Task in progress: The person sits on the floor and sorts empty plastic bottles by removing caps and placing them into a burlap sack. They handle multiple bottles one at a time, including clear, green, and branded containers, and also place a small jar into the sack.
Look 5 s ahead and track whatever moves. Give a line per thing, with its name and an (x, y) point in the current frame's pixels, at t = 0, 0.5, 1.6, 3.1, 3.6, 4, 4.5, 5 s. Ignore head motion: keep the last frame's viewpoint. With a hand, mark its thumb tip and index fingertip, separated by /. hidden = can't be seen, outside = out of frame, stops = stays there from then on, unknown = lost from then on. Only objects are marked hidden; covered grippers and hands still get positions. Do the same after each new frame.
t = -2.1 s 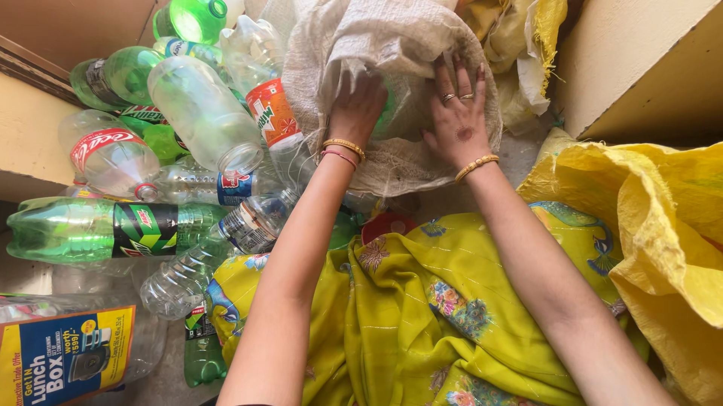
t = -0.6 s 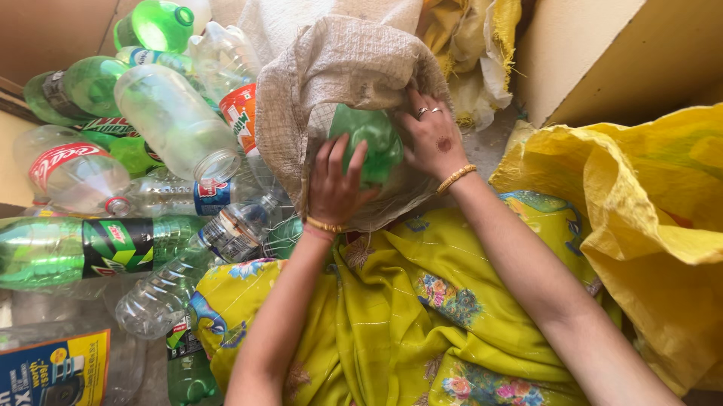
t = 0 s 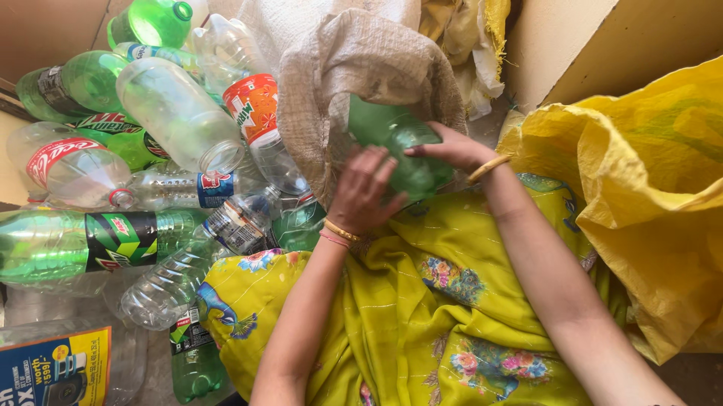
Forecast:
unlabelled green plastic bottle: (398, 147) (410, 152) (400, 186) (389, 155) (406, 159) (402, 173) (383, 168) (395, 168)
blue bottle cap: hidden hidden (400, 88) hidden (320, 182) (327, 193) (295, 177) (302, 172)
beige woven sack: (367, 90) (349, 95) (359, 95) (340, 96) stops
left hand: (405, 192)/(391, 157) (343, 158)/(307, 124) (344, 158)/(331, 135) (393, 195)/(340, 148) (334, 182)/(315, 163) (336, 183)/(320, 187) (305, 166)/(304, 176) (308, 159)/(310, 176)
right hand: (411, 153)/(413, 129) (462, 189)/(444, 136) (425, 188)/(396, 163) (401, 197)/(401, 128) (407, 192)/(394, 132) (400, 204)/(386, 146) (368, 198)/(357, 146) (383, 190)/(378, 139)

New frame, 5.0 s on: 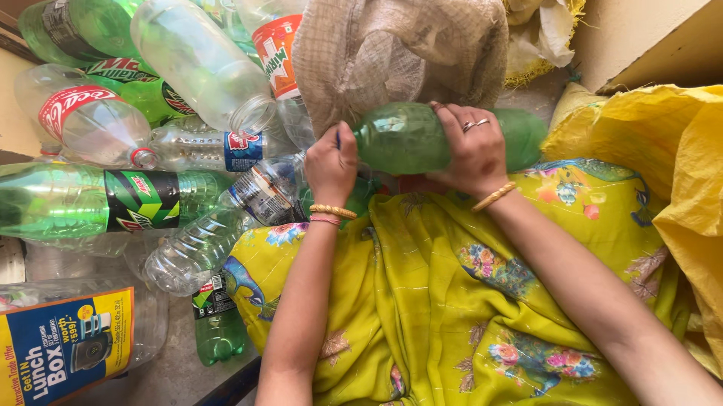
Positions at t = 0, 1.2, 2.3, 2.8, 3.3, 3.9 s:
unlabelled green plastic bottle: (446, 140) (453, 136) (465, 117) (471, 110) stops
blue bottle cap: (339, 139) (366, 158) (363, 137) (368, 135) stops
left hand: (348, 125)/(347, 143) (374, 145)/(366, 157) (373, 141)/(357, 108) (379, 139)/(347, 102) (371, 138)/(358, 120) (366, 132)/(346, 106)
right hand: (429, 164)/(434, 105) (436, 167)/(437, 103) (434, 156)/(439, 94) (436, 137)/(450, 87) (441, 135)/(455, 82) (432, 139)/(450, 84)

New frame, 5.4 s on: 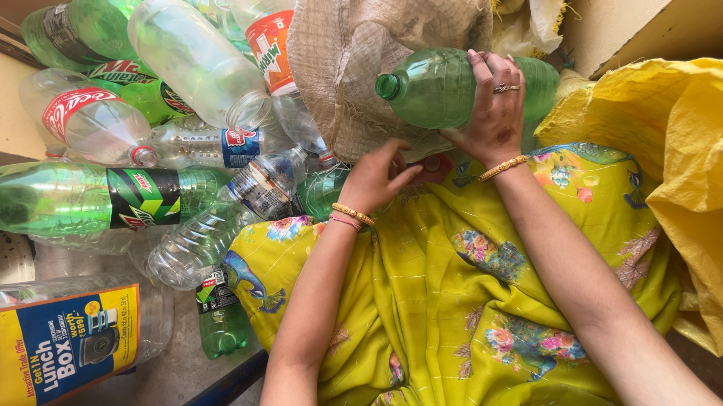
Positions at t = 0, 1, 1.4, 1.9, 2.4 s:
unlabelled green plastic bottle: (469, 89) (410, 141) (421, 127) (410, 136) (398, 133)
left hand: (419, 171)/(407, 146) (414, 185)/(360, 127) (406, 187)/(380, 169) (431, 219)/(402, 189) (436, 218)/(420, 190)
right hand: (441, 124)/(474, 53) (412, 152)/(439, 99) (435, 121)/(445, 96) (434, 128)/(433, 97) (458, 62)/(446, 36)

